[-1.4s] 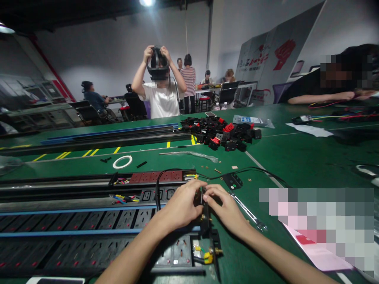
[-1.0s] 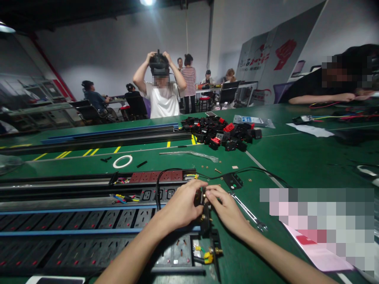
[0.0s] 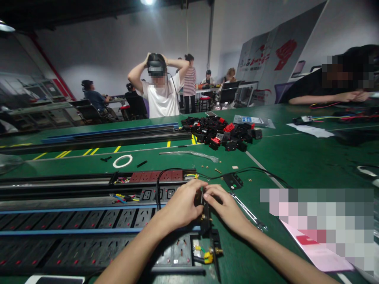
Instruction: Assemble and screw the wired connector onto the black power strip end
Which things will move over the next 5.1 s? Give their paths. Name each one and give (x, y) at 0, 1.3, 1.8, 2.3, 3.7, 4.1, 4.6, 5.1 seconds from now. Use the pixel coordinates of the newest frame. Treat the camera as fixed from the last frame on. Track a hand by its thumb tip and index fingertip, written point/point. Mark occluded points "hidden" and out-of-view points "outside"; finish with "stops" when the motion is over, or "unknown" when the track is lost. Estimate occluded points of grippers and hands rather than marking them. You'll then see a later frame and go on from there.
right hand: (205, 193)/(204, 200) (204, 194)/(204, 196) (206, 192)/(205, 197) (204, 194)/(204, 197) (206, 194)/(204, 200) (206, 193)/(204, 200) (205, 194)/(204, 199) (215, 185)/(210, 187)

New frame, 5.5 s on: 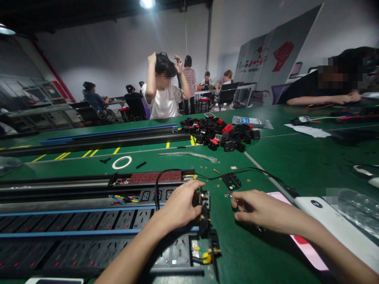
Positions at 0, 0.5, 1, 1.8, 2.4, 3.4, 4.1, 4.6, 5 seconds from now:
silver combination wrench: (242, 207) (244, 210) (242, 208) (242, 209) (245, 207) (213, 229) (221, 222) stops
left hand: (199, 206)/(206, 185) (199, 206)/(206, 185) (199, 205)/(204, 183) (199, 202)/(199, 182) (198, 203)/(199, 182) (198, 204)/(200, 179) (200, 204)/(197, 173) (201, 206)/(200, 180) (201, 207)/(201, 182)
right hand: (237, 213)/(236, 210) (243, 217)/(242, 219) (243, 205)/(241, 203) (240, 211)/(238, 199) (246, 208)/(240, 195) (211, 214)/(212, 221) (212, 198)/(215, 210) (210, 200)/(215, 213) (210, 201)/(213, 217)

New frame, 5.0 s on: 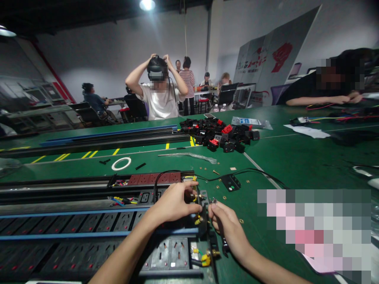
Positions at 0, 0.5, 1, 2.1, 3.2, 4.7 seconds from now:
silver combination wrench: (220, 226) (215, 229) (219, 233) (264, 189) (264, 174) (256, 179)
flat black plate with holes: (231, 182) (231, 182) (231, 182) (231, 182) (231, 182) (243, 189)
right hand: (210, 203)/(212, 219) (207, 205)/(210, 218) (210, 205)/(214, 219) (264, 167)/(261, 177) (268, 160)/(268, 170) (252, 184)/(255, 192)

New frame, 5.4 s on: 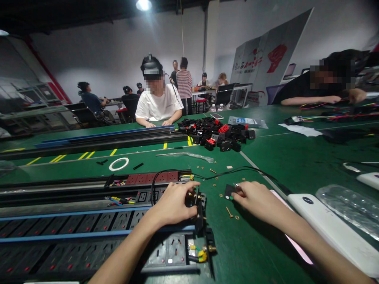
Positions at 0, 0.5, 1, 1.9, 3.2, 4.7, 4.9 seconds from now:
silver combination wrench: (238, 189) (257, 177) (248, 168) (239, 159) hidden (207, 176) (206, 173)
black wired connector end cap: (200, 205) (200, 205) (199, 202) (199, 205) (195, 195) (199, 198) (198, 199)
thin black cable: (217, 175) (217, 175) (216, 170) (214, 164) (229, 168) stops
left hand: (197, 207)/(201, 184) (197, 207)/(201, 184) (195, 207)/(196, 175) (195, 207)/(203, 185) (188, 188)/(190, 187) (195, 201)/(196, 179) (196, 201)/(197, 180)
right hand: (236, 192)/(241, 201) (241, 173)/(253, 192) unknown

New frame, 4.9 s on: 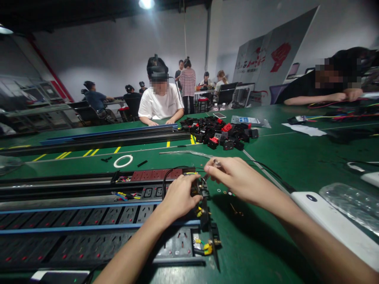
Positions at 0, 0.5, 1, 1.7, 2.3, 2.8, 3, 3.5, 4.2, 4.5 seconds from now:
silver combination wrench: (211, 170) (208, 175) (201, 181) (193, 176) (203, 171) (205, 173) (206, 166) (196, 175) (198, 169) (203, 169)
left hand: (200, 197)/(201, 176) (201, 198)/(200, 175) (198, 197)/(202, 183) (198, 197)/(199, 188) (199, 198)/(201, 178) (199, 199)/(201, 175) (200, 198)/(199, 175) (199, 196)/(199, 188) (199, 198)/(200, 183) (199, 198)/(202, 178)
right hand: (205, 166)/(207, 176) (203, 174)/(203, 182) (200, 184)/(202, 189) (194, 181)/(194, 183) (200, 170)/(201, 174) (202, 168)/(206, 177) (202, 163)/(203, 167) (196, 182)/(198, 185) (196, 174)/(198, 176) (199, 169)/(201, 173)

